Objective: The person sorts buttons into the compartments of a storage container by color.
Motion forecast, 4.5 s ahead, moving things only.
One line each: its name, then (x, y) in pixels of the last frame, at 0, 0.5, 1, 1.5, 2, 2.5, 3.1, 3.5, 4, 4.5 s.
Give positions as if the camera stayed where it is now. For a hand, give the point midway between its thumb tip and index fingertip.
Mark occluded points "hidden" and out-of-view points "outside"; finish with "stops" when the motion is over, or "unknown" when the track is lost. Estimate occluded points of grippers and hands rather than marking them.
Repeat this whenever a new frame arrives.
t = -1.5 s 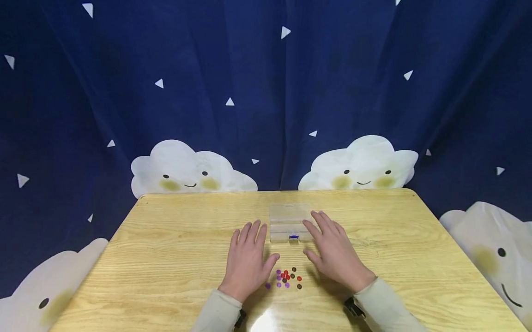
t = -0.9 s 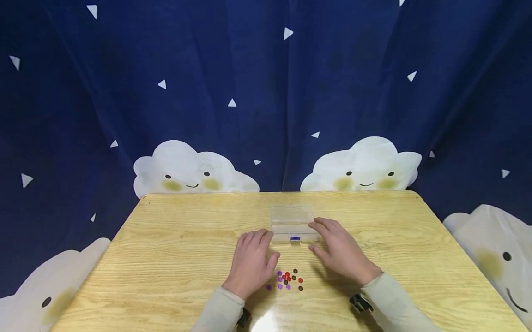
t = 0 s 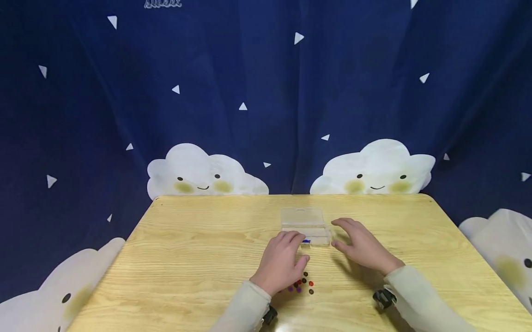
left hand: (309, 245) (319, 251) (320, 246) (320, 240) (313, 241) (298, 244) (283, 251) (273, 256) stops
right hand: (334, 232) (331, 228) (329, 227) (325, 228) stops

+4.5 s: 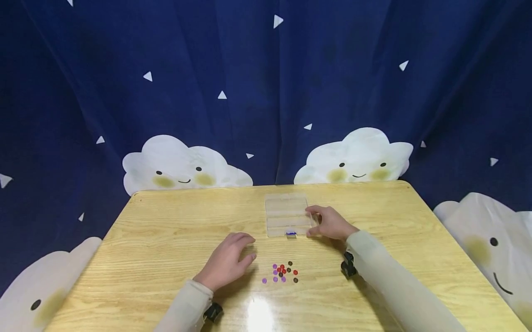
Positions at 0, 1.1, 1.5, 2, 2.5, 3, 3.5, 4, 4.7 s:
left hand: (257, 247) (266, 266) (267, 271) (266, 275) (267, 279) stops

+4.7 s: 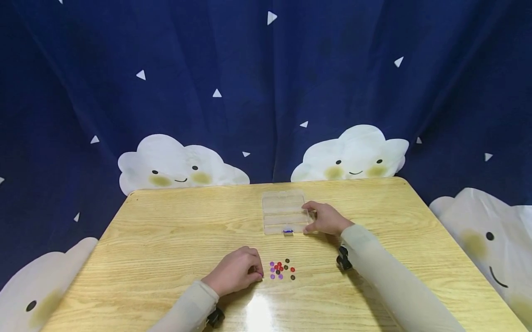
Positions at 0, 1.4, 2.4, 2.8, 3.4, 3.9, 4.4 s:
purple button: (261, 279) (262, 262) (270, 234) (276, 225) (281, 217) (288, 214) (294, 217)
left hand: (264, 278) (265, 260) (274, 233) (278, 224) (283, 216) (291, 213) (296, 217)

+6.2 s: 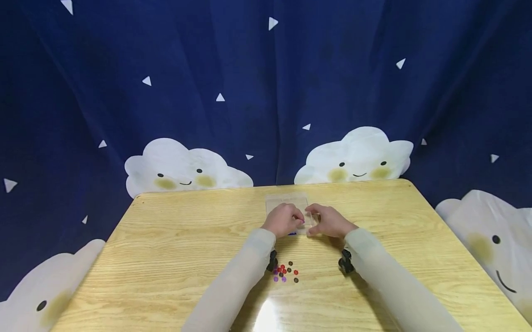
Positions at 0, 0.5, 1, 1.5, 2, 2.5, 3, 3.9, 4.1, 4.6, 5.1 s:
left hand: (305, 221) (305, 221) (304, 219) (302, 225) (294, 242) (284, 258) (291, 260) stops

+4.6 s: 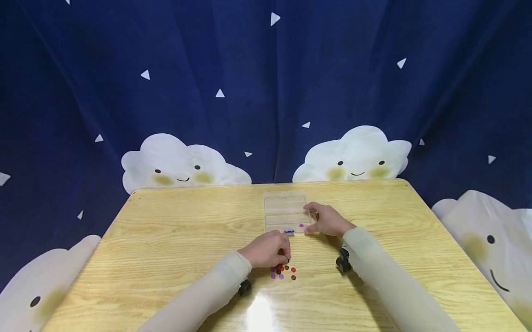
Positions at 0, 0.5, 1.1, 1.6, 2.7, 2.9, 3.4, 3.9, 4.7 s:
dark brown button: (288, 261) (288, 261) (289, 261) (289, 258) (266, 236) (261, 236) (260, 231) (270, 226) (277, 219)
left hand: (290, 261) (290, 260) (291, 260) (290, 258) (268, 234) (264, 234) (262, 229) (272, 224) (280, 218)

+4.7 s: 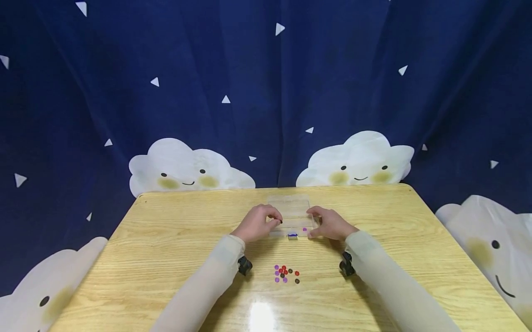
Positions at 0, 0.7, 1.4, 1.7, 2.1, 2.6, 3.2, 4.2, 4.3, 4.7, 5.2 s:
left hand: (283, 221) (286, 221) (285, 224) (286, 225) (285, 225) (284, 225) (284, 226) (279, 241) (278, 243) (277, 255) (280, 262)

